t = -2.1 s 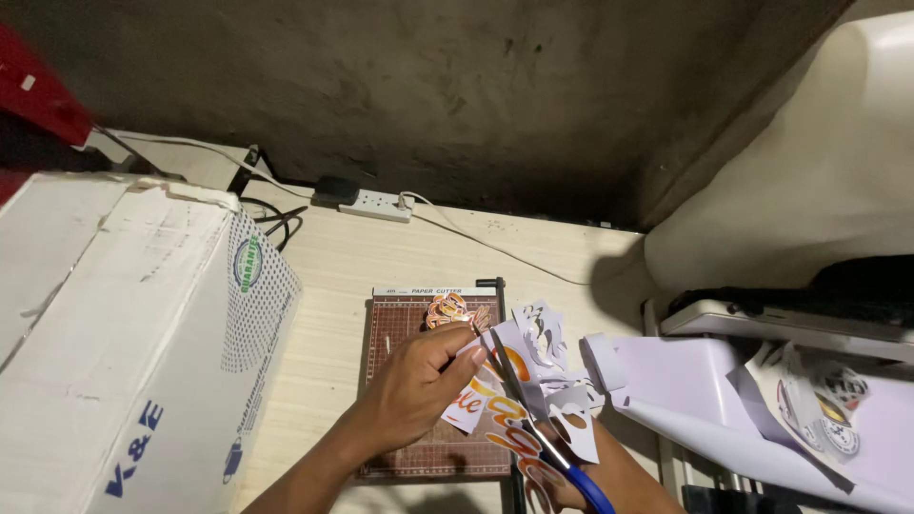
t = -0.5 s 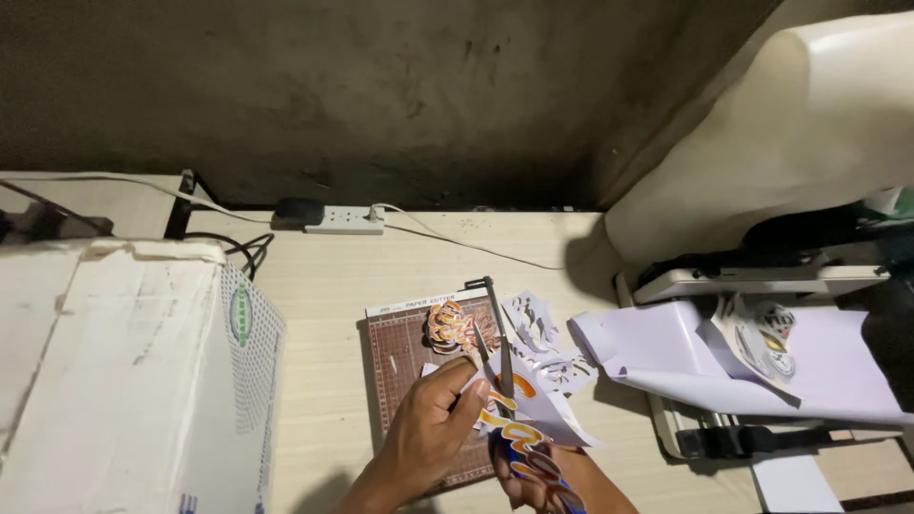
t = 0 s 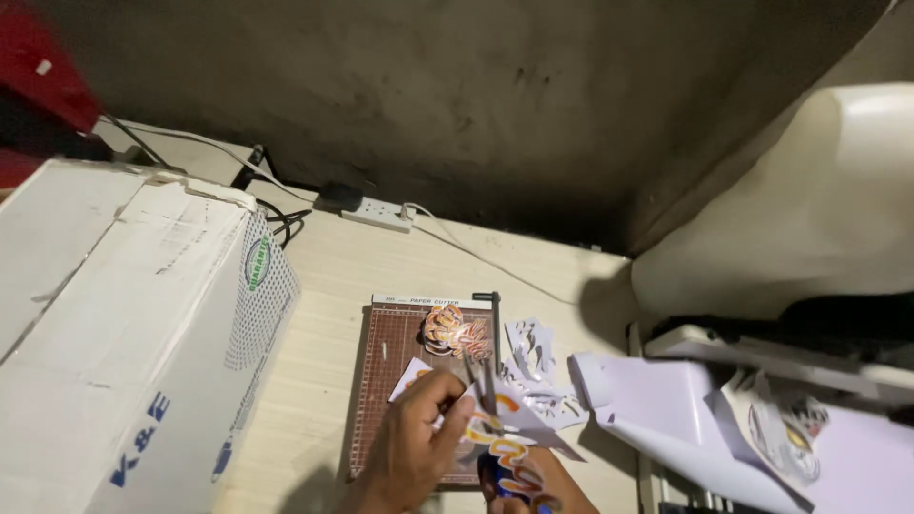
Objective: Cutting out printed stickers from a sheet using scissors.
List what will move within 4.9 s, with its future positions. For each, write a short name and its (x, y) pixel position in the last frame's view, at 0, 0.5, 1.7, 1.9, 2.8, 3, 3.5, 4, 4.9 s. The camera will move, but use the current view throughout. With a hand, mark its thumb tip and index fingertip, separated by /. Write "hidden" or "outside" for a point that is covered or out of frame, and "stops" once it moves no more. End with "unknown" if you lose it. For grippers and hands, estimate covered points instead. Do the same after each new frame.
blue-handled scissors: hidden (488, 449) (486, 448) (488, 451) (499, 467) (501, 468) (506, 465) (503, 465) (504, 476)
orange Eagle lettering sticker sheet: (511, 435) (497, 408) (502, 360) (517, 373) (533, 369) (534, 370) (540, 370) (530, 367) (511, 376)
left hand: (469, 391)/(453, 405) (456, 385)/(446, 397) (455, 391)/(467, 403) (457, 383)/(459, 396) (483, 402)/(496, 405) (488, 405)/(492, 415) (496, 408)/(492, 424) (496, 413)/(487, 428) (482, 386)/(469, 398)

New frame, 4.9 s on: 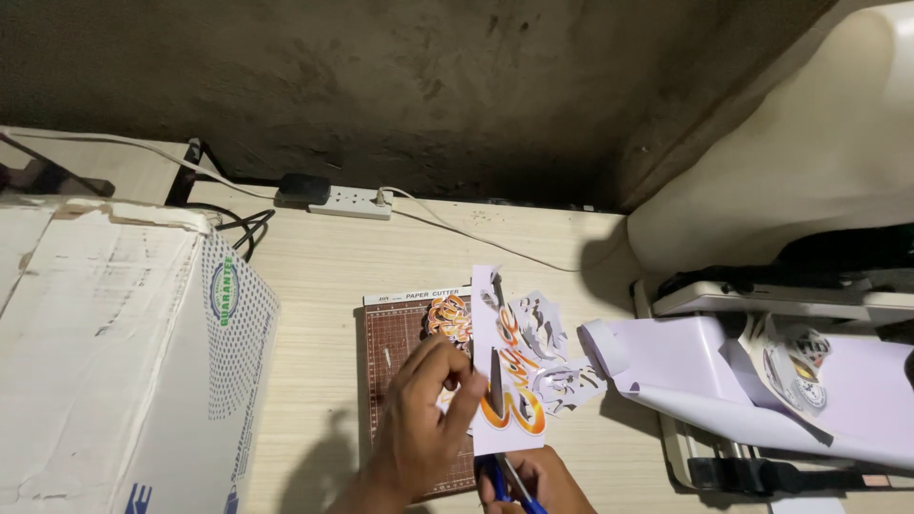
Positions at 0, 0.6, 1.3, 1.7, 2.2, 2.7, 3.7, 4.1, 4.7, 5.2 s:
blue-handled scissors: (501, 460) (499, 464) (498, 458) (499, 440) (500, 440) (499, 439) (492, 436) (498, 438) stops
orange Eagle lettering sticker sheet: (507, 364) (507, 372) (500, 365) (480, 375) (480, 374) (487, 366) (484, 365) (496, 378) stops
left hand: (477, 376)/(464, 389) (477, 379)/(466, 387) (478, 394)/(474, 393) (479, 410)/(483, 395) (482, 406)/(493, 394) (478, 406)/(473, 341) (478, 405)/(465, 336) (485, 408)/(493, 367) (492, 402)/(479, 377) (494, 402)/(502, 401)
right hand: (484, 507)/(493, 495) (478, 508)/(471, 451) (481, 502)/(475, 445) (486, 510)/(493, 495) (490, 506)/(498, 492) (490, 492)/(492, 496) (479, 490)/(479, 485) (484, 501)/(475, 464) (489, 503)/(486, 483) (483, 492)/(481, 470)

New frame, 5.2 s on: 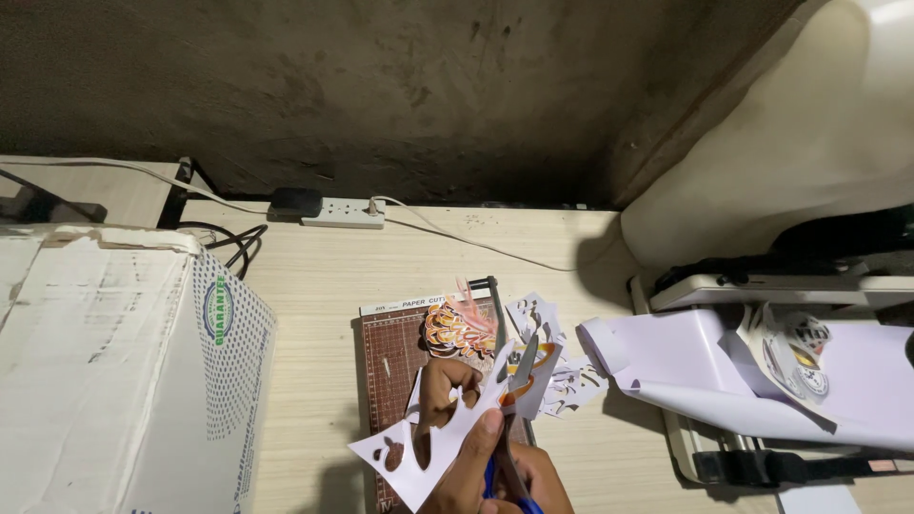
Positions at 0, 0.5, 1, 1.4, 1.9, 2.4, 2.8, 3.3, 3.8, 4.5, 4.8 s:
blue-handled scissors: (503, 443) (509, 432) (522, 435) (533, 452) (527, 450) (526, 451) (562, 407) (560, 360) (473, 344) (592, 312) (585, 367)
orange Eagle lettering sticker sheet: (497, 385) (485, 387) (486, 382) (488, 382) (488, 392) (486, 395) (511, 345) (447, 343) (416, 401) (416, 395) (456, 410)
white paper offcut strip: hidden hidden hidden hidden hidden hidden (528, 358) (457, 366) (433, 349) (531, 275) (543, 329)
left hand: (491, 409)/(500, 407) (482, 396)/(463, 384) (467, 390)/(458, 378) (470, 381)/(453, 381) (481, 387)/(454, 390) (477, 382)/(452, 388) (499, 324)/(484, 339) (431, 330)/(421, 344) (391, 388)/(388, 400) (398, 394)/(396, 403) (437, 398)/(434, 397)
right hand: (486, 500)/(482, 478) (506, 495)/(510, 486) (532, 496)/(538, 487) (543, 503)/(555, 495) (546, 510)/(558, 501) (533, 504)/(559, 498) (539, 429)/(559, 442) (543, 373)/(547, 365) (482, 373)/(489, 359) (556, 319)/(569, 314) (559, 375)/(572, 368)

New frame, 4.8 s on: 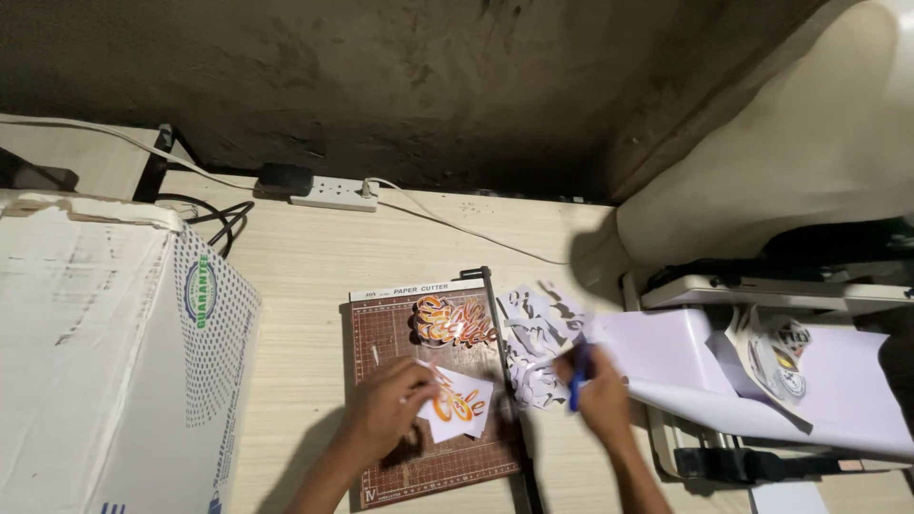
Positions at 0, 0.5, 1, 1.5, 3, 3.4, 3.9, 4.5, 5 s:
blue-handled scissors: (580, 357) (498, 341) (510, 332) (477, 430) (478, 424) (482, 425) (496, 424) (509, 420) (487, 421)
orange Eagle lettering sticker sheet: (450, 395) (454, 376) (434, 387) (441, 388) (452, 390) (452, 389) (444, 393) (442, 382) (432, 365)
left hand: (431, 383)/(428, 382) (452, 370)/(449, 367) (438, 369)/(439, 370) (442, 371)/(441, 378) (449, 371)/(447, 381) (449, 372)/(449, 385) (449, 373)/(444, 381) (457, 375)/(430, 381) (432, 351)/(443, 348)
right hand: (553, 364)/(566, 357) (453, 371)/(469, 362) (474, 365)/(477, 363) (453, 478)/(465, 460) (460, 466)/(466, 466) (471, 468)/(478, 468) (498, 473)/(510, 468) (525, 478)/(536, 473) (482, 469)/(490, 471)

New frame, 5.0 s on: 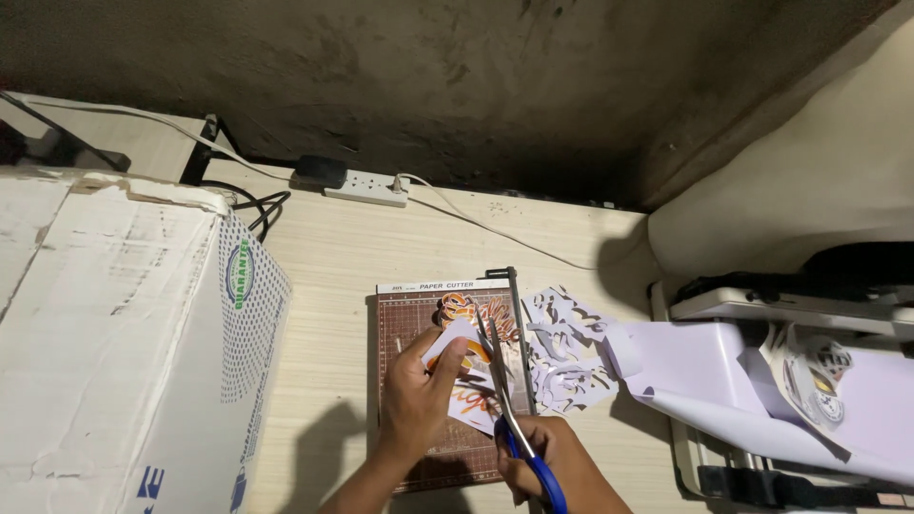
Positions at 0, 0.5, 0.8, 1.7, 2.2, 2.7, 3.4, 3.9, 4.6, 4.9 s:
blue-handled scissors: (510, 417) (517, 423) (515, 424) (517, 419) (526, 419) (542, 396) (507, 406) (513, 407) (521, 409) (529, 411)
orange Eagle lettering sticker sheet: (460, 357) (459, 358) (460, 357) (468, 379) (472, 373) (483, 335) (478, 345) (483, 346) (476, 341) (472, 339)
left hand: (461, 342)/(470, 341) (470, 341)/(468, 344) (470, 342)/(468, 350) (487, 363)/(450, 389) (489, 366)/(462, 389) (453, 334)/(445, 320) (482, 340)/(480, 353) (486, 345)/(479, 360) (488, 348)/(480, 355) (488, 353)/(479, 360)
right hand: (503, 464)/(510, 466) (516, 475)/(531, 474) (514, 480)/(532, 479) (514, 483)/(524, 468) (532, 477)/(554, 473) (531, 439)/(541, 444) (482, 434)/(488, 430) (497, 441)/(498, 436) (512, 451)/(525, 450) (525, 459)/(541, 458)

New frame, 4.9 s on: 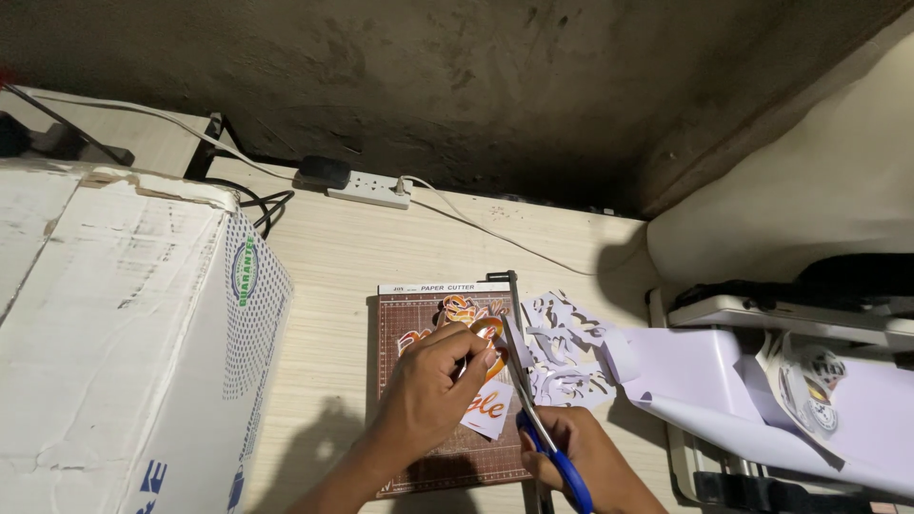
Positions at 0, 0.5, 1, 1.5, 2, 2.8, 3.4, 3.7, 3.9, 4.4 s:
blue-handled scissors: (530, 413) (533, 414) (504, 419) (511, 422) (523, 418) (530, 423) (532, 420) (526, 419) (523, 419) (532, 415)
orange Eagle lettering sticker sheet: (476, 340) (463, 327) (462, 312) (470, 317) (474, 313) (483, 317) (486, 316) (487, 321) (485, 320) (478, 338)
left hand: (491, 354)/(482, 360) (499, 363)/(491, 370) (475, 349)/(474, 360) (486, 357)/(481, 366) (488, 365)/(486, 372) (491, 369)/(479, 383) (495, 363)/(479, 369) (501, 368)/(490, 371) (501, 367)/(489, 375) (507, 383)/(498, 394)
right hand: (525, 460)/(540, 460) (527, 464)/(540, 462) (489, 462)/(496, 462) (495, 469)/(500, 461) (527, 485)/(539, 480) (544, 494)/(559, 487) (540, 488)/(559, 485) (525, 492)/(531, 476) (520, 488)/(527, 475) (524, 480)/(528, 467)

